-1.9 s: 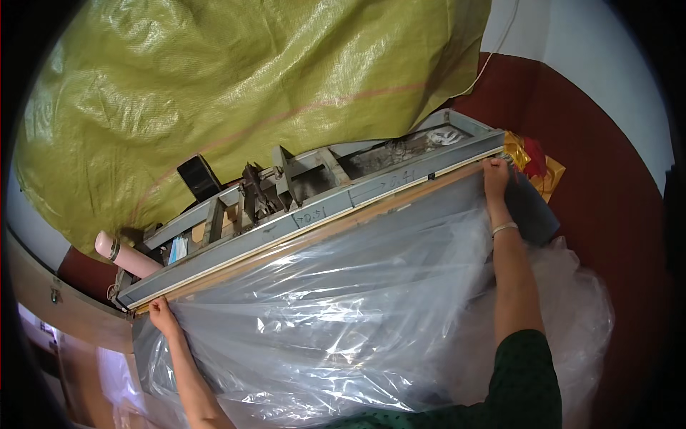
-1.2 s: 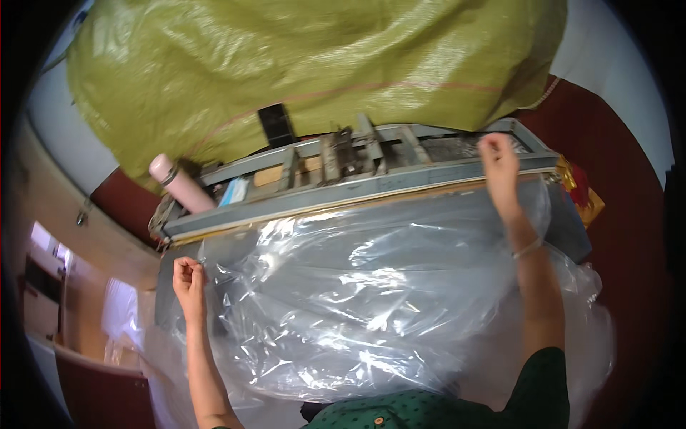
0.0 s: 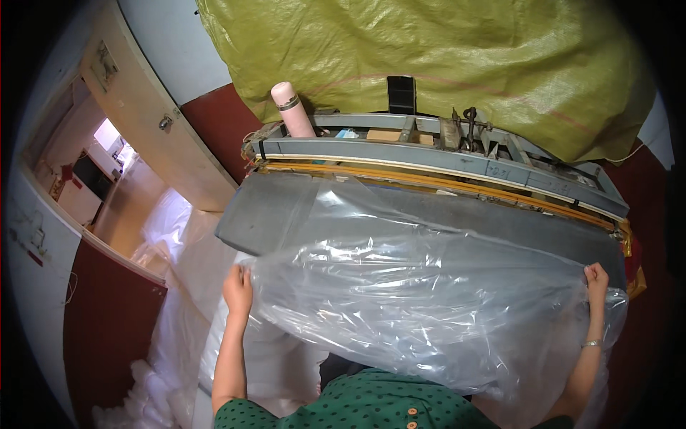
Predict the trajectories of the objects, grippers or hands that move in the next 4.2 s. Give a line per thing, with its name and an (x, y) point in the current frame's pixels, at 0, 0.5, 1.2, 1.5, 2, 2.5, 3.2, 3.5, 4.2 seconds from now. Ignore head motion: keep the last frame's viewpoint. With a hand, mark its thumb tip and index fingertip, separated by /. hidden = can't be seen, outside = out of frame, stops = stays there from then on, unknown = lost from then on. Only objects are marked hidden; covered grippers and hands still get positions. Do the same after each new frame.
clear plastic sheet: (418, 300) (437, 301) (451, 311) (452, 308) (455, 279) (446, 270) (446, 299) (450, 319) (456, 316)
left hand: (250, 271)/(245, 270) (303, 214)/(305, 215) (350, 216)/(344, 214) (351, 213)/(345, 208) (315, 176)/(315, 182) (312, 169)/(308, 173) (332, 205)/(336, 202) (377, 230)/(392, 223) (306, 320)/(307, 315)
right hand: (588, 269)/(590, 275) (586, 269)/(588, 275) (598, 321)/(598, 325) (605, 309)/(604, 312) (592, 231)/(590, 234) (585, 221)/(587, 226) (592, 313)/(594, 320) (584, 310)/(588, 315) (566, 175)/(557, 176)

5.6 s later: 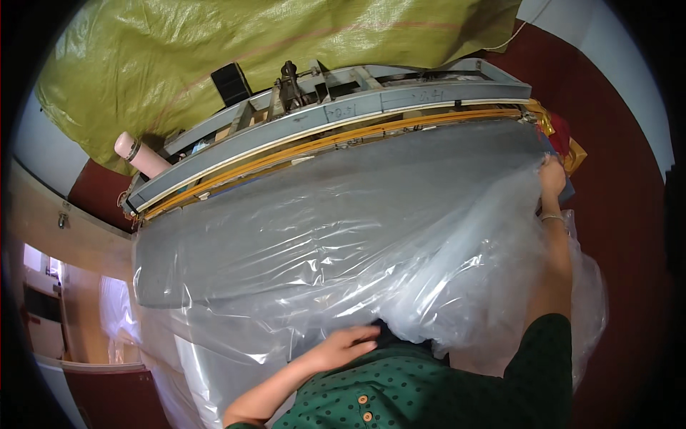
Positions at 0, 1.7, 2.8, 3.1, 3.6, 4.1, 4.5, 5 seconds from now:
clear plastic sheet: (429, 279) (319, 292) (379, 264) (395, 258) (352, 228) (346, 227) (329, 234) (294, 267)
left hand: (374, 345)/(378, 335) (97, 290)/(94, 295) (235, 222)/(230, 222) (230, 206)/(230, 208) (179, 208)/(183, 212) (174, 207)/(174, 211) (184, 209)/(183, 208) (163, 282)/(160, 278)
right hand: (548, 155)/(550, 162) (540, 151)/(542, 157) (565, 160)/(560, 162) (582, 152)/(579, 151) (497, 116)/(496, 120) (497, 114)/(501, 116) (497, 98)/(501, 94) (346, 169)/(352, 169)

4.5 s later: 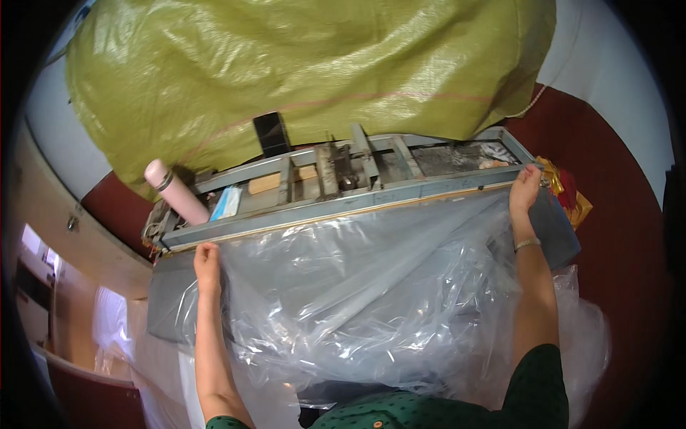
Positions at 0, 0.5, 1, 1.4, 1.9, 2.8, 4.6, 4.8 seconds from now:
clear plastic sheet: (364, 295) (330, 324) (386, 313) (373, 323) (365, 326) (363, 306) (381, 358) (375, 383)
left hand: (213, 249)/(212, 248) (184, 319)/(182, 313) (300, 385)/(300, 375) (209, 349)/(215, 349) (225, 303)/(211, 288) (202, 250)/(202, 253) (293, 327)/(275, 287) (292, 356)/(275, 309)
right hand: (520, 169)/(524, 166) (386, 237)/(392, 237) (511, 239)/(518, 243) (512, 239)/(518, 243) (514, 237)/(521, 243) (514, 206)/(515, 211) (420, 261)/(408, 234) (280, 348)/(243, 320)

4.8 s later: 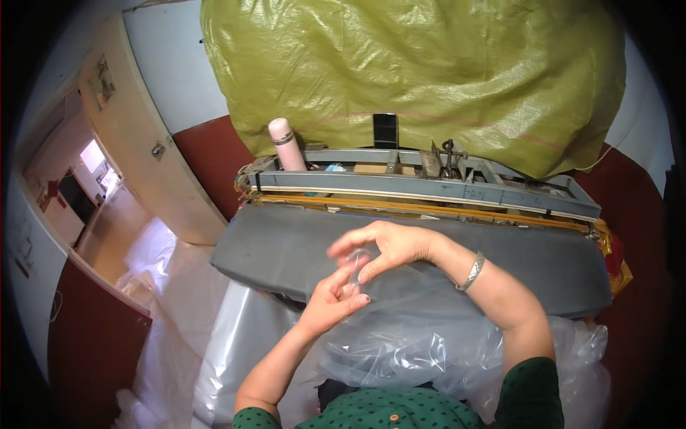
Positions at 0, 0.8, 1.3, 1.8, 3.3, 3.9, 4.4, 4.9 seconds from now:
clear plastic sheet: (429, 338) (350, 315) (331, 356) (335, 356) (337, 345) (353, 338) (356, 325) (363, 331)
left hand: (366, 298)/(363, 257) (339, 390)/(342, 390) outside outside (289, 255)/(289, 221) (330, 196)/(325, 214) (308, 218)/(307, 234) (315, 253)/(313, 262)

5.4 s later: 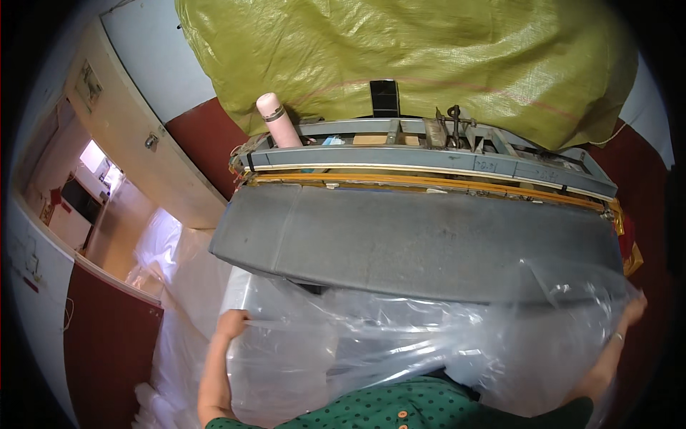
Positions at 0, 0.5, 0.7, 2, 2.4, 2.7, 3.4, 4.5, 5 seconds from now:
clear plastic sheet: (429, 343) (374, 285) (382, 288) (469, 322) (460, 326) (436, 326) (433, 293) (447, 307) (448, 284)
left hand: (239, 320)/(241, 319) (161, 129)/(150, 126) (235, 213)/(220, 200) (348, 296)/(351, 298) (295, 281)/(299, 274) (305, 325)/(304, 314) (252, 189)/(261, 173) (352, 203)/(347, 200) (291, 177)/(295, 181)
right hand: (632, 292)/(632, 292) (627, 282)/(627, 286) (616, 273)/(616, 277) (608, 261)/(608, 267) (608, 259)/(607, 264) (605, 256)/(605, 261) (614, 266)/(614, 272) (622, 284)/(618, 282) (609, 234)/(607, 234)

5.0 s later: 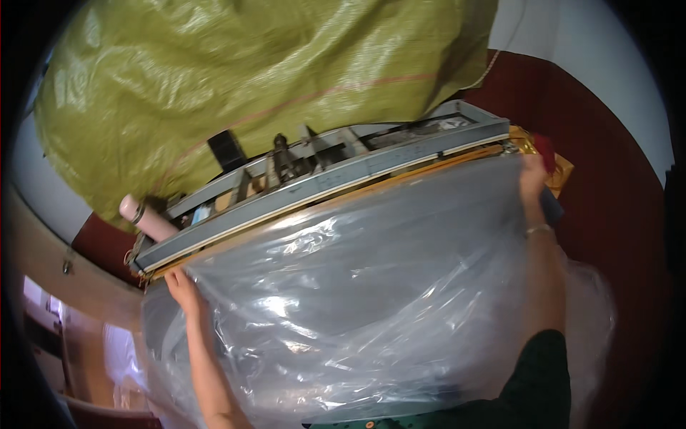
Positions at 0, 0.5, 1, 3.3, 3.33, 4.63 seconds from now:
clear plastic sheet: (359, 306) (363, 285) (350, 288) (369, 301) (369, 302) (388, 316)
left hand: (184, 263)/(189, 265) (185, 255)/(187, 262) (179, 264)/(176, 265) (185, 315)/(168, 306) (181, 317)/(166, 307) (336, 374)/(345, 366)
right hand: (537, 159)/(536, 159) (496, 150)/(500, 151) (511, 151)/(512, 149) (551, 186)/(556, 192) stops

